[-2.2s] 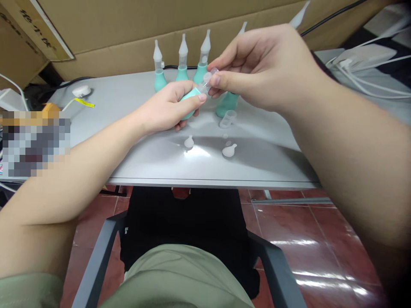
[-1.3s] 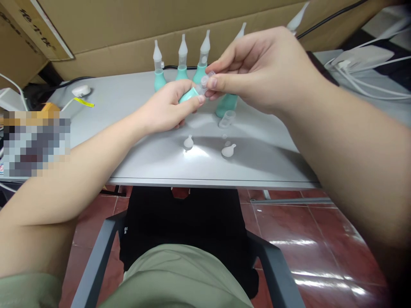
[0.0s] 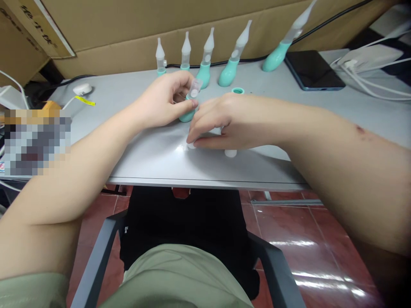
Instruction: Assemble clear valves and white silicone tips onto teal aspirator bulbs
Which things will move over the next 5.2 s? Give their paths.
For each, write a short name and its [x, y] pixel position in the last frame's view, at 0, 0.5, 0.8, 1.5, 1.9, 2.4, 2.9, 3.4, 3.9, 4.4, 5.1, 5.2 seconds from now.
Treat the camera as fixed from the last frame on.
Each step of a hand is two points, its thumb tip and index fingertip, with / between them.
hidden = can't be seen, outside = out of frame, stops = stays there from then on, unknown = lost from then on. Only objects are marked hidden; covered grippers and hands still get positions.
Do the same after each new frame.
teal aspirator bulb: [186, 114] [188, 116] [188, 117] [187, 118] [188, 119] [189, 121] [190, 120] [190, 119] [189, 117] [192, 122] stops
clear plastic valve: [195, 89] [194, 98] [198, 99] [201, 98] [201, 94] [202, 95] [203, 95] [203, 94] [202, 90] [205, 95] [206, 99] [206, 99]
white silicone tip: [191, 144] [209, 81] [205, 88] [209, 86] [207, 83] [209, 83] [212, 85] [212, 78] [210, 75] [213, 81] [214, 88] [214, 88]
left hand: [192, 105]/[192, 97] [197, 111]/[199, 109] [204, 111]/[202, 112] [194, 110]/[200, 110] [199, 106]/[196, 111] [202, 107]/[190, 113] unknown
right hand: [197, 138]/[191, 151] [193, 86]/[216, 65] [189, 93]/[216, 68] [203, 84]/[211, 72] [200, 83]/[209, 64] [198, 88]/[222, 60] [196, 95]/[223, 69] [200, 87]/[209, 71] [201, 79]/[204, 75] [207, 87]/[205, 84] [209, 92]/[210, 86] [210, 93]/[209, 88]

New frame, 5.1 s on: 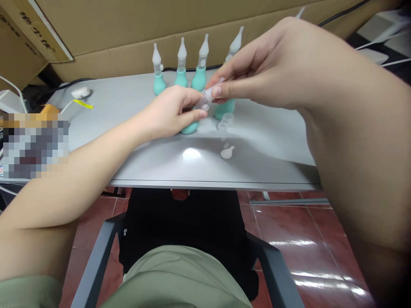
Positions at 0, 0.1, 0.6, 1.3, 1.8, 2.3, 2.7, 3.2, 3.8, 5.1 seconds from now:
teal aspirator bulb: [189, 127] [190, 127] [190, 127] [195, 117] [197, 118] [198, 116] [181, 93] [182, 95] [186, 83] [186, 83]
clear plastic valve: [204, 103] [203, 103] [204, 102] [204, 95] [202, 99] [202, 98] [181, 76] stops
white silicone tip: [211, 92] [210, 91] [211, 90] [210, 79] [207, 84] [206, 82] [183, 63] stops
white silicone tip: [227, 153] [227, 153] [227, 153] [227, 153] [227, 153] [227, 153] [227, 153] [227, 153] [227, 153] [212, 121]
left hand: [201, 114]/[189, 119] [200, 114]/[188, 118] [196, 112]/[189, 117] [193, 111]/[202, 105] [188, 111]/[206, 98] [193, 108]/[205, 93] [202, 83]/[181, 78] [176, 92]/[177, 75] [194, 121]/[190, 120] [215, 129]/[212, 121]
right hand: [206, 96]/[207, 90] [207, 97]/[206, 92] [209, 96]/[203, 93] [206, 83]/[203, 85] [206, 91]/[201, 90] [205, 87]/[199, 89] [223, 62]/[216, 71] [216, 97]/[213, 92] [236, 87]/[218, 83] [207, 108]/[209, 114]

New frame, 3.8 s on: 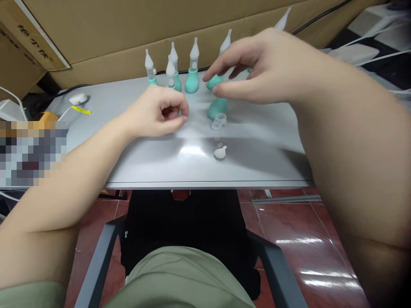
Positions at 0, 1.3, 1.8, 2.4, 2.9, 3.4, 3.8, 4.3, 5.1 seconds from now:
white silicone tip: [220, 152] [202, 122] [195, 115] [193, 105] [193, 106] [195, 99] [193, 97] [191, 95] [192, 100]
small clear insert: [220, 145] [220, 145] [220, 145] [212, 143] [205, 141] [199, 95] [197, 94] [195, 92] [195, 99]
left hand: [181, 124]/[178, 123] [199, 131]/[197, 123] [192, 115]/[191, 109] [188, 113]/[194, 98] [191, 121]/[194, 97] [194, 109]/[192, 93] [192, 105]/[189, 91] [191, 103]/[187, 87] [189, 110]/[188, 93]
right hand: [220, 90]/[203, 87] [193, 111]/[196, 117] unknown

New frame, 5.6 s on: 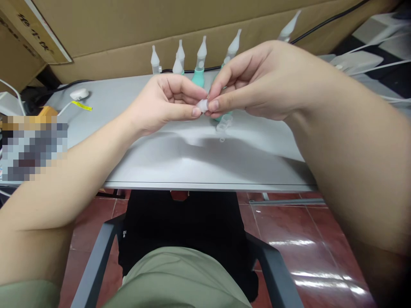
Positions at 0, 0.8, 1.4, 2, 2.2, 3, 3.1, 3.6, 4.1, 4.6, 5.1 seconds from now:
white silicone tip: [202, 106] [203, 107] [205, 103] [207, 104] [205, 103] [210, 104] [205, 112] [194, 136] [192, 141] stops
clear plastic valve: [224, 125] [224, 125] [224, 125] [224, 125] [224, 125] [224, 125] [224, 125] [227, 124] [217, 116] [209, 105] [207, 107]
left hand: [204, 121]/[202, 98] [207, 117]/[198, 98] [211, 117]/[203, 96] [214, 116]/[202, 98] [211, 117]/[203, 97] [215, 116]/[209, 105] [203, 122]/[208, 113] [186, 140]/[196, 139] [201, 133]/[199, 123] [211, 115]/[215, 94] [211, 119]/[214, 99]
right hand: [198, 110]/[208, 101] [197, 116]/[212, 100] [195, 110]/[212, 93] [199, 112]/[213, 97] [196, 110]/[212, 95] [199, 111]/[217, 100] [213, 105]/[220, 102] [226, 126]/[225, 119] [215, 114]/[217, 112] [214, 116]/[213, 113] [225, 139]/[221, 136]

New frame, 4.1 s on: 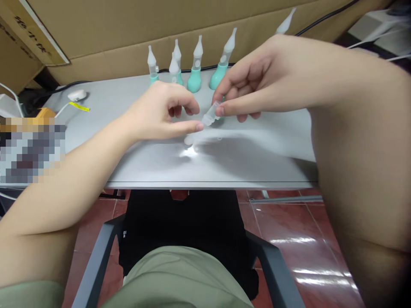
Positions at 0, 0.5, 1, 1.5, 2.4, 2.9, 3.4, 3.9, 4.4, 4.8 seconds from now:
clear plastic valve: [211, 115] [204, 104] [201, 106] [198, 103] [196, 92] [196, 92] [197, 92] [195, 92] [199, 95] [199, 94]
tiny clear ring: [219, 139] [219, 139] [219, 139] [214, 126] [202, 97] [202, 93] [203, 93] hidden hidden hidden
left hand: [196, 131]/[194, 122] [206, 114]/[210, 93] [206, 118]/[208, 98] [196, 114]/[208, 96] [199, 104]/[201, 91] [201, 102]/[200, 90] [201, 101]/[204, 90] [197, 102]/[201, 94] [205, 106]/[205, 98] [210, 104]/[207, 97]
right hand: [210, 113]/[212, 110] [209, 115]/[208, 112] [221, 138]/[217, 134] [215, 140]/[221, 137] [203, 101]/[204, 98] [207, 91]/[203, 94] [204, 93]/[205, 94] [192, 95]/[198, 87] [194, 106]/[193, 98] [194, 103]/[194, 98]

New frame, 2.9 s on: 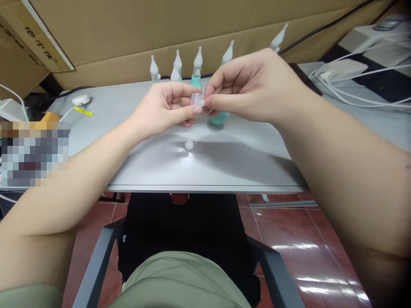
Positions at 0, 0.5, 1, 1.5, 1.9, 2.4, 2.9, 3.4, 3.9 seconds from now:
left hand: [202, 110]/[201, 99] [202, 109]/[204, 99] [198, 110]/[202, 103] [206, 114]/[206, 106] [211, 113]/[208, 106] [225, 112]/[207, 108] [225, 108]/[206, 108] [226, 104]/[204, 107] [218, 115]/[206, 108]
right hand: [207, 100]/[204, 103] [204, 101]/[206, 103] [194, 103]/[200, 97] [195, 113]/[194, 107] [196, 111]/[195, 107] [201, 108]/[197, 110] [199, 106]/[196, 108] [195, 113]/[193, 106] [195, 112]/[195, 109]

